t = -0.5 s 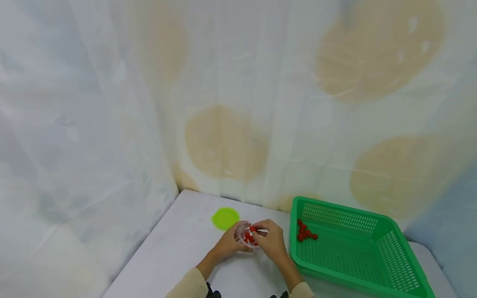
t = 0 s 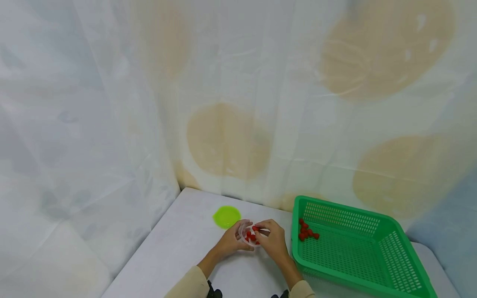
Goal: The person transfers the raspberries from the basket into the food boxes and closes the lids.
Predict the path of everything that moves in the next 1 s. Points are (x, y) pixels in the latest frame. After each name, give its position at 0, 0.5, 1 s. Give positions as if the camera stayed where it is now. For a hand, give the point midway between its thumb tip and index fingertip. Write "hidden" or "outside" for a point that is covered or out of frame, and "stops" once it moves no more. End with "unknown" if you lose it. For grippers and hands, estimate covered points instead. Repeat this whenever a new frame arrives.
right hand: (255, 229) (255, 228) (275, 200)

